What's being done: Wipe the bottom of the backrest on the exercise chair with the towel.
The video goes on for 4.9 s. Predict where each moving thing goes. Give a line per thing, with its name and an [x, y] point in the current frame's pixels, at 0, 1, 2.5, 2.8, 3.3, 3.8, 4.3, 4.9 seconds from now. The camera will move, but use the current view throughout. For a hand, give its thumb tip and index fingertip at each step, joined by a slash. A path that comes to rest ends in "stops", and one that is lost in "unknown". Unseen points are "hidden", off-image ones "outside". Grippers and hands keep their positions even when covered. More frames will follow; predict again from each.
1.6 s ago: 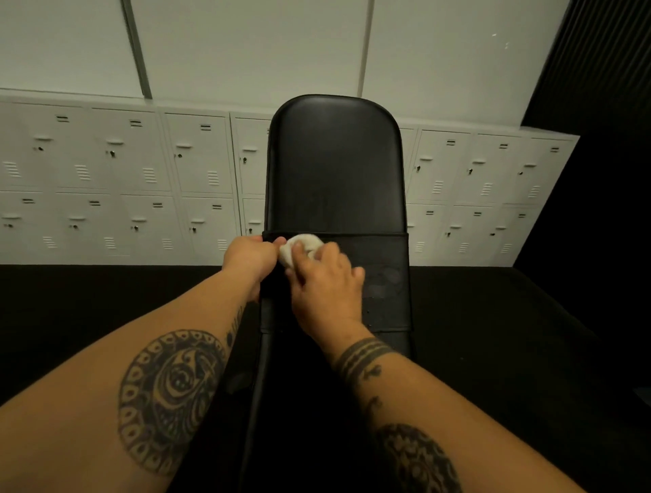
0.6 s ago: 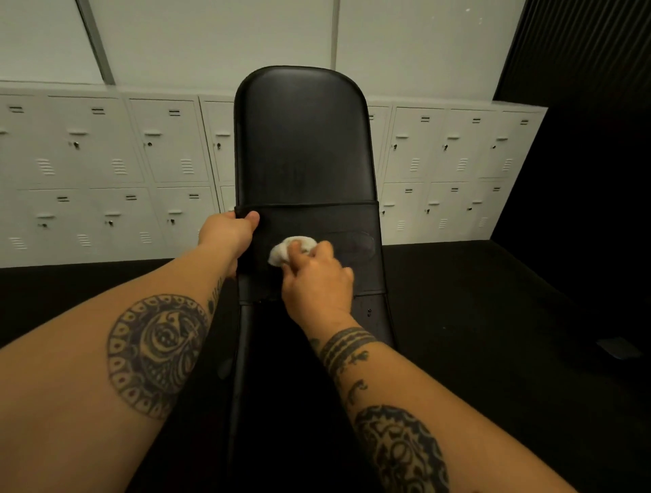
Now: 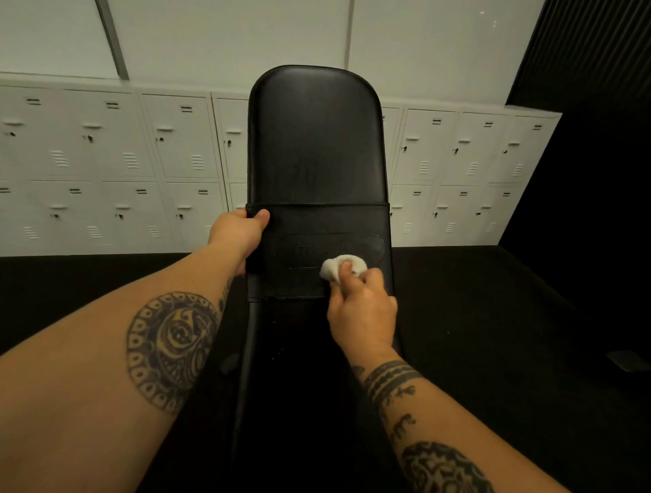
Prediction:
white towel: [343, 267] [272, 289] [317, 207] [312, 228] [357, 239] [311, 176] [322, 160] [358, 209]
left hand: [265, 210]/[263, 214] [254, 242]/[256, 232] [267, 273]/[271, 202] [267, 274]/[266, 198] [267, 274]/[266, 197] [268, 272]/[269, 196] [277, 241]/[273, 180] [275, 239]/[269, 174]
right hand: [332, 283]/[341, 260] [279, 311]/[273, 287] [310, 220]/[319, 200] [315, 242]/[315, 216] [356, 252]/[360, 229] [310, 184]/[314, 167] [323, 170]/[326, 149] [356, 223]/[363, 199]

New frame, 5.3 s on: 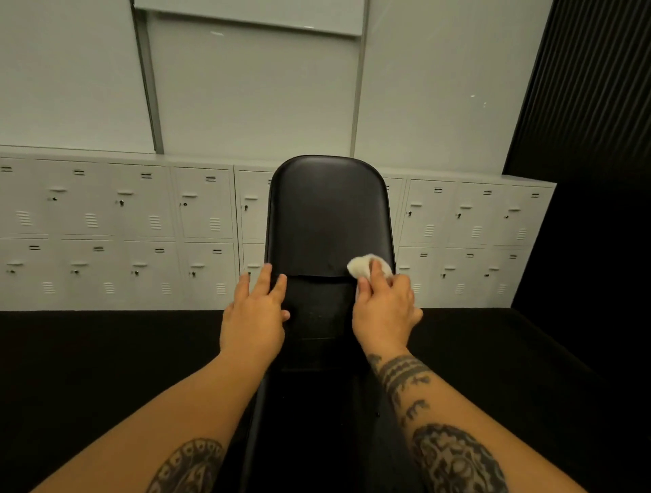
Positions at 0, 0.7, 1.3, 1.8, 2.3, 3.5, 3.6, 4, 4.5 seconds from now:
white towel: [368, 267] [378, 262] [341, 397] [398, 429] [371, 398] [384, 385] [383, 387] [392, 383] [390, 407]
left hand: [286, 311]/[281, 266] [279, 310]/[280, 273] [338, 355]/[334, 357] [340, 381]/[341, 365] [353, 373]/[355, 345] [350, 326]/[349, 327] [351, 326]/[349, 328] [354, 326]/[350, 328] [373, 361]/[377, 354]
right hand: [362, 277]/[374, 259] [384, 265]/[389, 262] [372, 354]/[358, 350] [403, 402]/[423, 377] [361, 412]/[370, 374] [389, 390]/[391, 359] [385, 388]/[390, 361] [398, 384]/[398, 363] [390, 412]/[393, 385]

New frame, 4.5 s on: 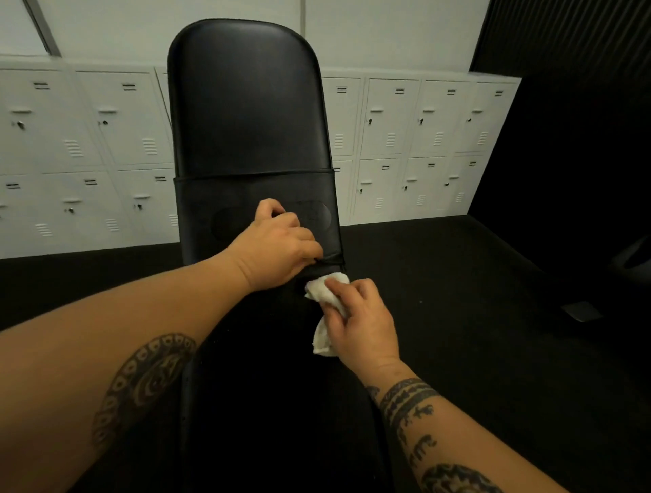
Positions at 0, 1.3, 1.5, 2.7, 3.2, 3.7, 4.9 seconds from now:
white towel: [325, 300] [319, 269] [314, 266] [270, 277] [275, 276] [239, 302] [204, 283]
left hand: [308, 260]/[313, 253] [310, 238]/[314, 234] [277, 244]/[279, 238] [272, 231]/[268, 235] [222, 250]/[222, 245] [226, 239]/[220, 237] [222, 236]/[221, 238]
right hand: [325, 304]/[328, 280] [324, 254]/[334, 255] [319, 253]/[329, 251] [278, 258]/[285, 254] [279, 256]/[285, 255] [248, 319]/[232, 293] [215, 295]/[210, 272]

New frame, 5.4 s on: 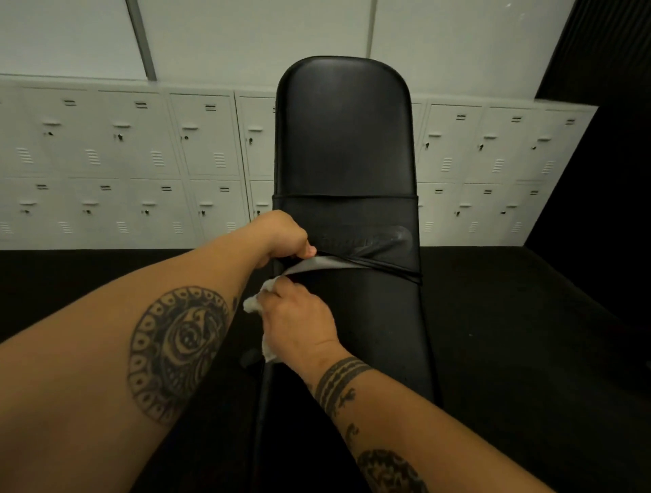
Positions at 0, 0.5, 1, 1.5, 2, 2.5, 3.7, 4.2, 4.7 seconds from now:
white towel: [263, 308] [333, 268] [391, 303] [368, 287] [307, 306] [287, 327] [424, 258] [232, 252] [276, 210]
left hand: [313, 251]/[304, 248] [312, 248]/[304, 250] [317, 278]/[321, 278] [302, 273]/[298, 259] [279, 245]/[271, 229] [265, 200]/[271, 221] [377, 228]/[376, 197] [222, 220]/[224, 221] [281, 218]/[266, 194]
right hand: [262, 306]/[259, 287] [341, 261]/[341, 247] [397, 293]/[400, 279] [373, 277]/[375, 266] [310, 291]/[302, 276] [281, 303]/[277, 291] [438, 236]/[431, 254] [391, 264]/[420, 236] [388, 272]/[422, 232]

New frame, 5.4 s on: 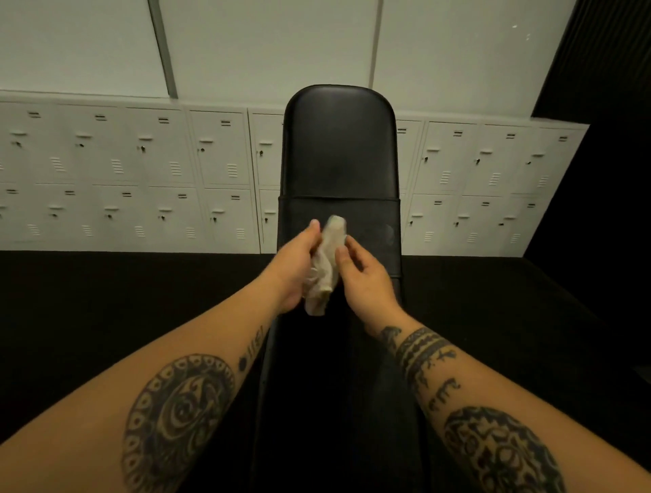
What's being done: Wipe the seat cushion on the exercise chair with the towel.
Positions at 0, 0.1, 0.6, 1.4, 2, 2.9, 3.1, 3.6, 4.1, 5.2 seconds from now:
white towel: [325, 265] [349, 267] [350, 292] [351, 300] [357, 313] [373, 298] [374, 312] [380, 324] [402, 319] [394, 325]
left hand: [319, 224]/[338, 244] [336, 221]/[369, 257] [318, 261]/[325, 234] [316, 260]/[322, 234] [316, 257]/[322, 231] [315, 267]/[322, 240] [322, 276]/[320, 243] [341, 284]/[345, 255] [370, 304]/[369, 266] [360, 298]/[371, 266]
right hand: [335, 246]/[337, 240] [349, 245]/[345, 237] [347, 292]/[354, 283] [351, 292]/[351, 287] [360, 304]/[359, 299] [379, 287]/[378, 274] [384, 315]/[369, 307] [384, 326]/[374, 310] [407, 299]/[407, 291] [395, 302]/[398, 291]

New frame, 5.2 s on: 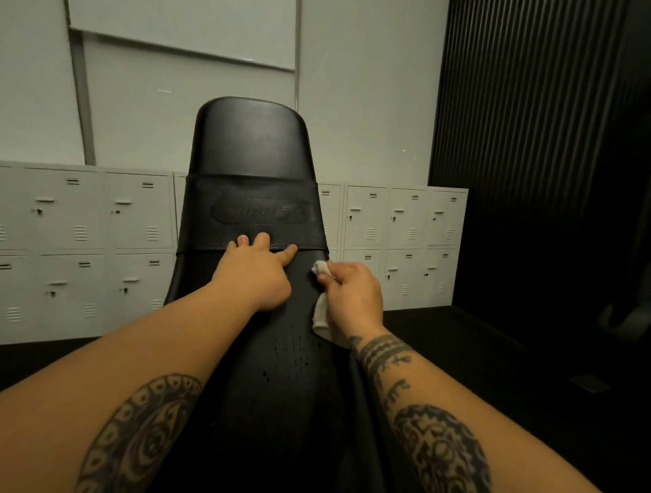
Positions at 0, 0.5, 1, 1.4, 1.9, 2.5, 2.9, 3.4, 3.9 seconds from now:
white towel: [324, 303] [310, 291] [115, 268] [192, 246] [180, 250] [217, 215] [215, 222] [197, 241] [200, 284]
left hand: [282, 273]/[293, 240] [272, 241]/[271, 225] [112, 224]/[112, 222] [185, 246]/[181, 231] [174, 251]/[173, 241] [211, 217]/[209, 203] [206, 225]/[203, 210] [253, 224]/[256, 210] [219, 295]/[235, 278]
right hand: [321, 271]/[325, 264] [315, 233]/[315, 239] [301, 275]/[323, 255] [299, 294]/[325, 259] [299, 290]/[325, 257] stops

